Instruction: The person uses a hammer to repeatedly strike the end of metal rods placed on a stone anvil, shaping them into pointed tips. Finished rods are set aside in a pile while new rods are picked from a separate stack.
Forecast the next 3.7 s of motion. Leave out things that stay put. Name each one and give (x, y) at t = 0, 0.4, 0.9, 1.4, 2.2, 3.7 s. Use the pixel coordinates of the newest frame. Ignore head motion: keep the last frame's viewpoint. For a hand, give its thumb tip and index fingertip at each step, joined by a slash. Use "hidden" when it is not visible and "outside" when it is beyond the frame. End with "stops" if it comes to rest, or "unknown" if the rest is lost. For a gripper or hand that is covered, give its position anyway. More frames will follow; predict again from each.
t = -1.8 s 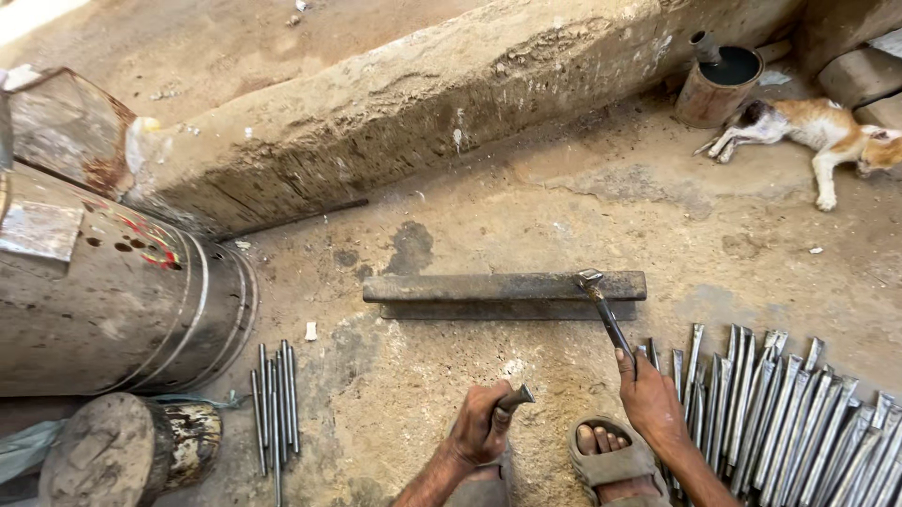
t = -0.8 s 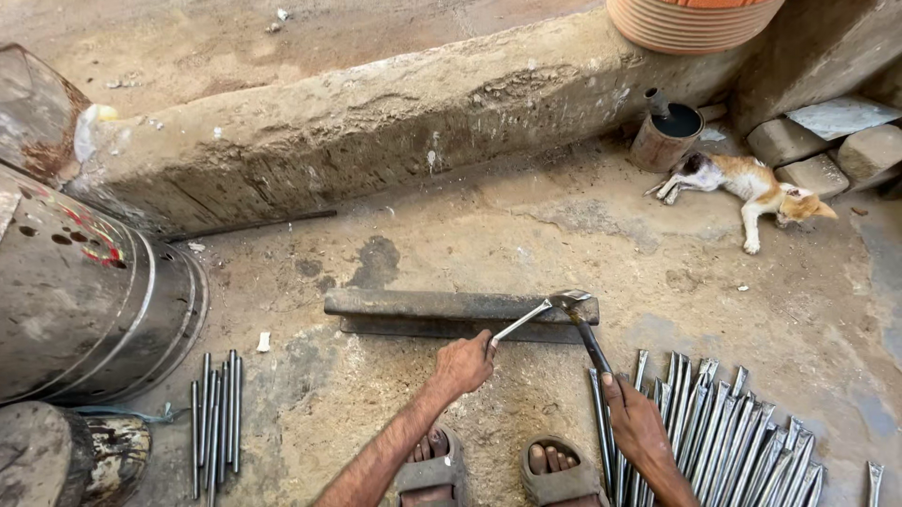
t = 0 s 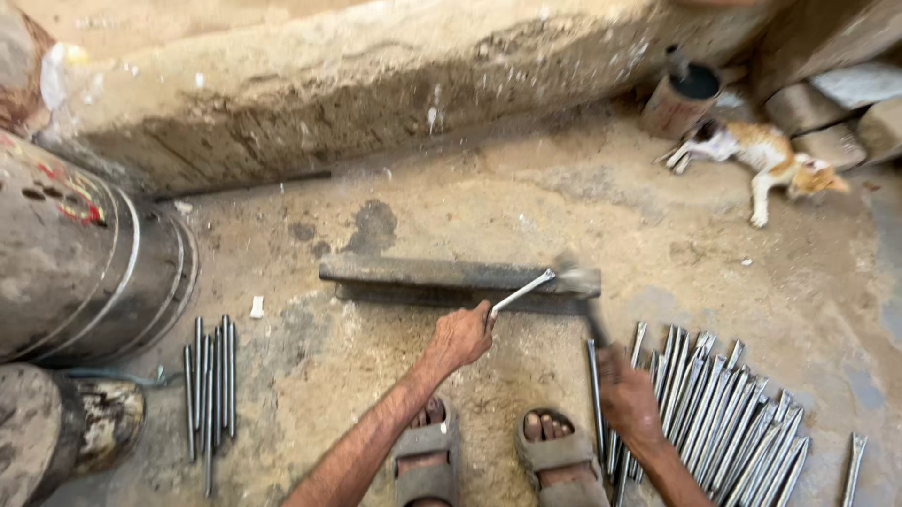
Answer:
hammer with dark handle: (593, 321) (610, 304) (588, 310) (606, 321) (630, 276) (594, 327)
left hand: (494, 316)/(484, 316) (492, 314)/(481, 317) (492, 317)/(482, 319) (492, 320)/(480, 306) (486, 319)/(474, 318) (491, 330)/(485, 344)
right hand: (600, 341)/(600, 354) (620, 345)/(610, 351) (605, 340)/(605, 353) (620, 355)/(614, 379) (639, 336)/(619, 350) (602, 361)/(603, 371)

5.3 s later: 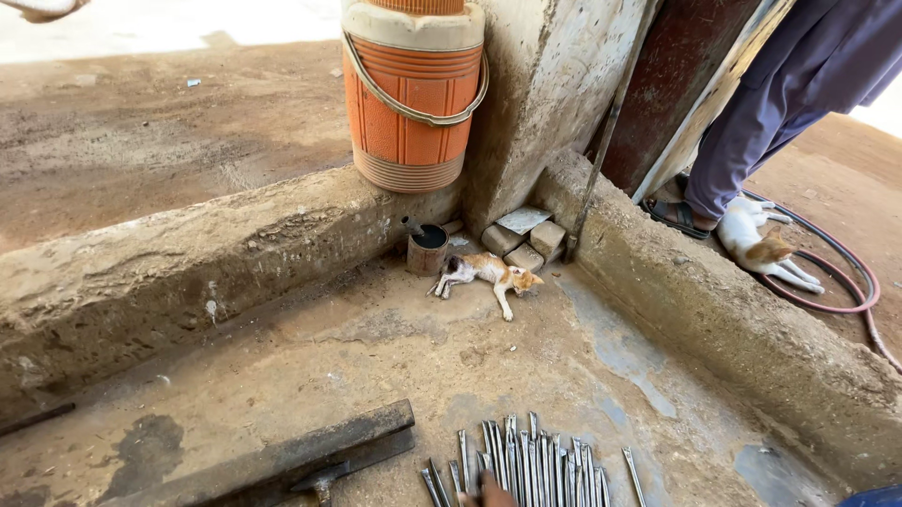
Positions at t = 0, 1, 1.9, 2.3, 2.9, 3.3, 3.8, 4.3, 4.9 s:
hammer with dark handle: (323, 493) outside outside outside (416, 503) outside stops
steel rod: hidden hidden outside outside (302, 482) (318, 450) (312, 464) (278, 500) outside
right hand: (447, 481)/(469, 460) outside outside outside outside outside outside outside outside

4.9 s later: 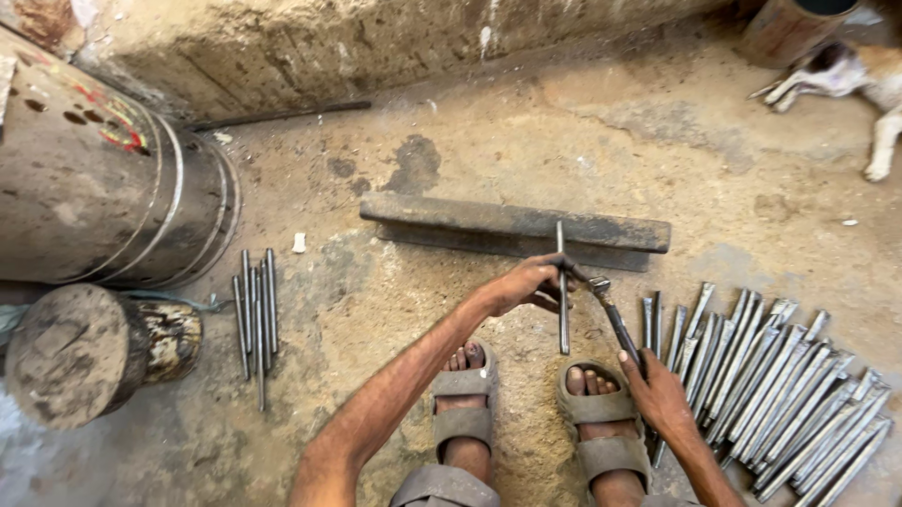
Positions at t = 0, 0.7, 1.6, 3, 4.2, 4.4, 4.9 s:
hammer with dark handle: (619, 324) (623, 323) (628, 320) (717, 208) (665, 226) (813, 200) (735, 230)
steel rod: (562, 287) (532, 274) (555, 245) stops
left hand: (557, 283)/(581, 275) (528, 268)/(537, 272) (520, 267)/(512, 265) (521, 270)/(508, 277) (530, 261)/(512, 269) stops
right hand: (624, 356)/(636, 360) (631, 359)/(647, 359) (639, 356)/(649, 359) (708, 270)/(702, 280) (671, 272)/(673, 292) (755, 286)/(738, 280) (709, 300)/(707, 281)

